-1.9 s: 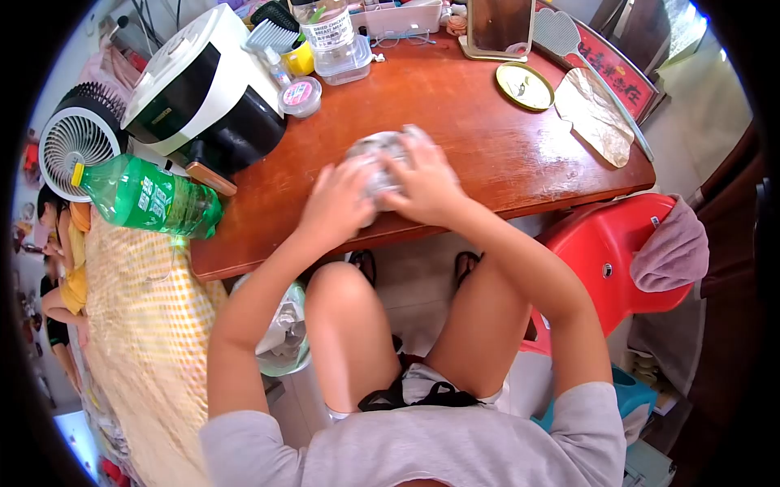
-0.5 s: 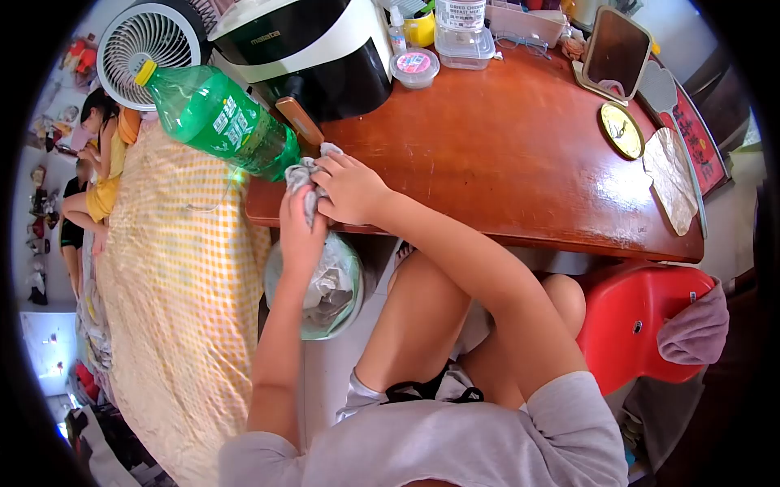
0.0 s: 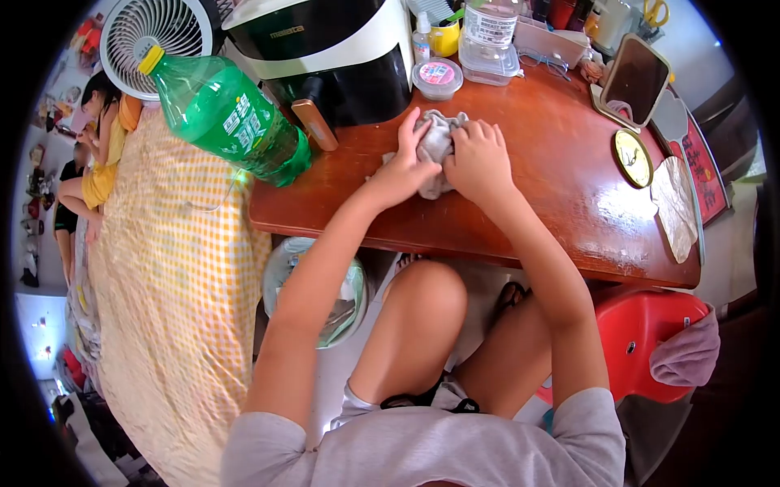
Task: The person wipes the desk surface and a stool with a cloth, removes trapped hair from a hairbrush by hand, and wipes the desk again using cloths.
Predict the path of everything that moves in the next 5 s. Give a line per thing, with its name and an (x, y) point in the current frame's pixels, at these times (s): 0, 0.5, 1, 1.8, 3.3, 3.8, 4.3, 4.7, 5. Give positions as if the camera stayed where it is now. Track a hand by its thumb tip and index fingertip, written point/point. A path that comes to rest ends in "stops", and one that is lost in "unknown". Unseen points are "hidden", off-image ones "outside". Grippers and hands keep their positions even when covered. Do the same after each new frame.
grey cloth with zigzag edge: (436, 149) (425, 168) (423, 169) (435, 162) (463, 178) (542, 121) (641, 227) (584, 151) (622, 181)
left hand: (435, 161)/(432, 118) (377, 140)/(386, 122) (303, 273)/(304, 255) (433, 160)/(412, 130) (323, 229)/(315, 214) stops
right hand: (452, 152)/(457, 134) (457, 151)/(441, 128) (454, 150)/(442, 129) (438, 173)/(432, 126) (455, 202)/(462, 164) (530, 125)/(546, 107) (638, 214)/(656, 213) (577, 152)/(594, 135) (621, 184)/(638, 172)

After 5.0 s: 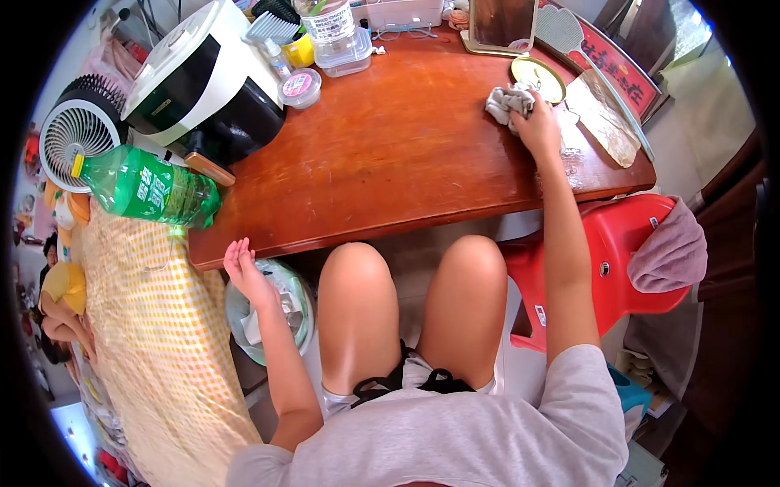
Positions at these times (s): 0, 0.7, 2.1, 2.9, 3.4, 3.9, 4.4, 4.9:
grey cloth with zigzag edge: (514, 107) (460, 161) (480, 209) (247, 260) (215, 257) (196, 242) (206, 236) (390, 85)
green Sprite bottle: (151, 187) (151, 187) (151, 187) (151, 187) (132, 213) (82, 265) (104, 248) (149, 170)
left hand: (240, 250)/(234, 241) (241, 252)/(235, 242) (313, 316)/(314, 311) (177, 200)/(130, 237) (165, 213)/(128, 238) (103, 263)/(83, 279) (125, 245)/(104, 260) (177, 172)/(142, 190)
right hand: (514, 111)/(530, 92) (468, 199)/(466, 163) (515, 206)/(500, 173) (337, 236)/(313, 223) (224, 270)/(204, 260) (199, 243)/(190, 229) (212, 248)/(202, 238) (436, 100)/(439, 75)

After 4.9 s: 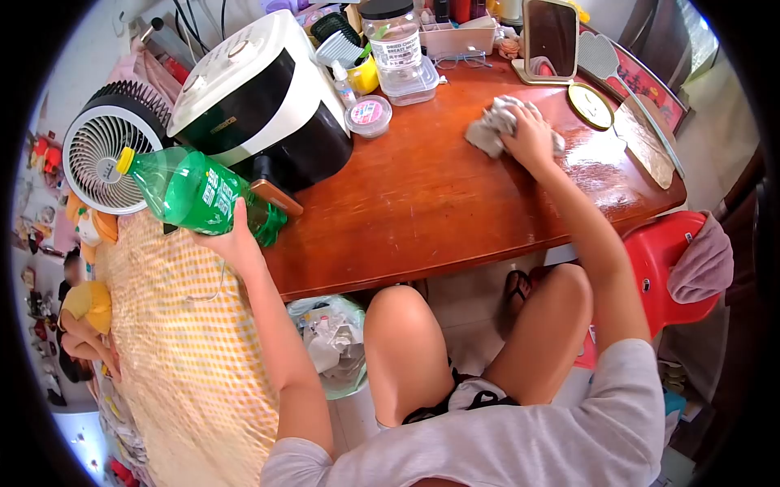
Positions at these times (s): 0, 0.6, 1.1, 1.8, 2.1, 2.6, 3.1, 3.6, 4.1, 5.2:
grey cloth with zigzag edge: (502, 127) (514, 104) (514, 126) (500, 137) stops
white hair tie: (442, 79) (442, 79) (442, 79) (457, 85) (461, 144) (461, 139) (444, 23) (440, 72) stops
left hand: (239, 199)/(193, 216) (449, 271)/(403, 232) (471, 264)/(458, 226) (465, 258)/(455, 229) (452, 176)/(436, 155) (410, 147)/(433, 140) (474, 189)/(468, 171) (480, 193)/(472, 175) (469, 173)/(460, 160) (462, 171)/(457, 157)
right hand: (503, 132)/(506, 107) (504, 109)/(506, 90) (502, 156)/(495, 127) (455, 92)/(453, 87) (466, 145)/(451, 143) (490, 120)/(481, 123) (445, 26)/(448, 21) (455, 92)/(461, 89) (464, 99)/(462, 95) (464, 93)/(451, 86)

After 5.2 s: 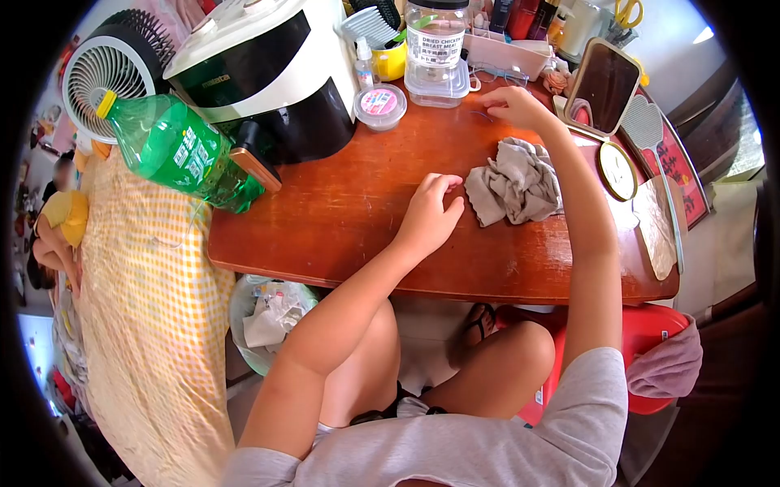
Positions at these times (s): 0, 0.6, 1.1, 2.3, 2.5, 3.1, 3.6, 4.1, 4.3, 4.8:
grey cloth with zigzag edge: (514, 184) (514, 184) (514, 184) (514, 184) (504, 186) (542, 183) (578, 141) (584, 146) (571, 254) (553, 289)
left hand: (460, 199)/(459, 182) (456, 193)/(454, 178) (365, 195)/(370, 186) (249, 316)/(245, 315) (250, 295)/(249, 293) (440, 232)/(431, 199) (449, 231)/(449, 205) (465, 240)/(469, 212) (490, 240)/(495, 190) (472, 261)/(484, 211)
right hand: (492, 114)/(480, 102) (485, 111)/(485, 105) (388, 205)/(385, 198) (517, 35)/(521, 20) (508, 167)/(512, 146) (545, 159)/(550, 142) (566, 144)/(579, 132) (568, 145)/(577, 140) (479, 244)/(486, 198) (666, 400)/(678, 416)

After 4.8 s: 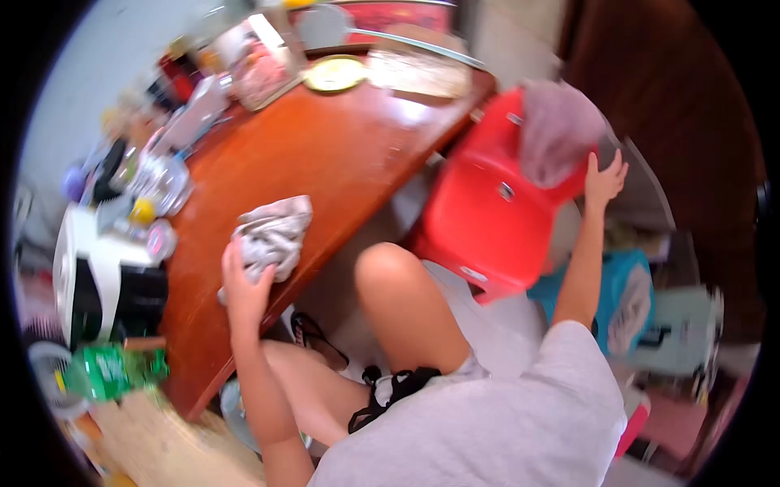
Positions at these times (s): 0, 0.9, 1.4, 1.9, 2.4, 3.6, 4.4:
grey cloth with zigzag edge: (271, 241) (196, 322) (198, 300) (191, 310) (189, 332) (181, 319) (179, 317)
light grey cloth: hidden (459, 176) (247, 202) (300, 200) (252, 203) (233, 237) (257, 221)
left hand: (267, 267)/(236, 236) (185, 306)/(174, 297) (240, 288)/(208, 246) (206, 298)/(180, 288) (235, 333)/(184, 301) (205, 305)/(175, 297) (205, 301)/(173, 295)
right hand: (590, 153)/(620, 149) (505, 156)/(505, 133) (269, 232)/(227, 200) (316, 216)/(299, 190) (257, 249)/(233, 198) (229, 252)/(217, 242) (254, 219)/(245, 213)

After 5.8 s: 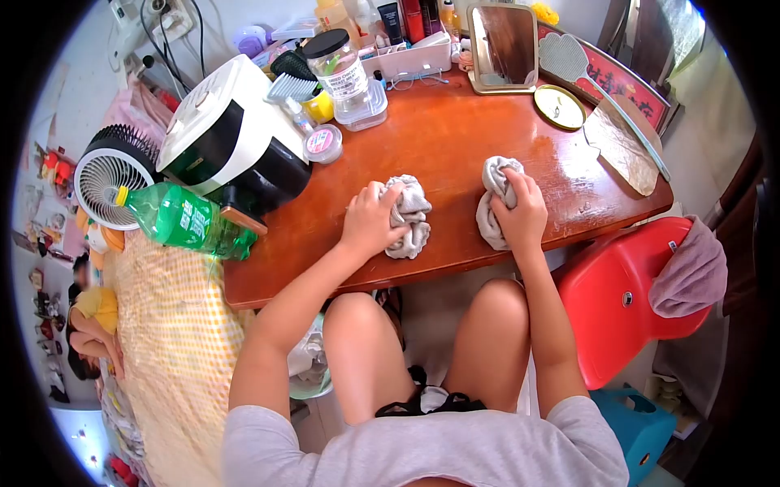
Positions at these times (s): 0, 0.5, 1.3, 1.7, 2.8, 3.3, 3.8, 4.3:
grey cloth with zigzag edge: (405, 215) (402, 214) (387, 230) (401, 195) (415, 178) (355, 243) (329, 252) (328, 252)
light grey cloth: (500, 198) (499, 199) (495, 198) (496, 199) (495, 196) (497, 196) (578, 196) (577, 206)
left hand: (405, 223)/(400, 187) (406, 226)/(401, 187) (393, 238)/(384, 200) (405, 199)/(394, 162) (417, 205)/(406, 160) (355, 268)/(347, 233) (338, 269)/(315, 239) (337, 268)/(315, 238)
right hand: (497, 195)/(506, 172) (499, 196)/(509, 171) (493, 195)/(501, 171) (495, 195)/(503, 170) (494, 194)/(502, 168) (497, 194)/(506, 170) (579, 182)/(586, 170) (577, 202)/(583, 184)

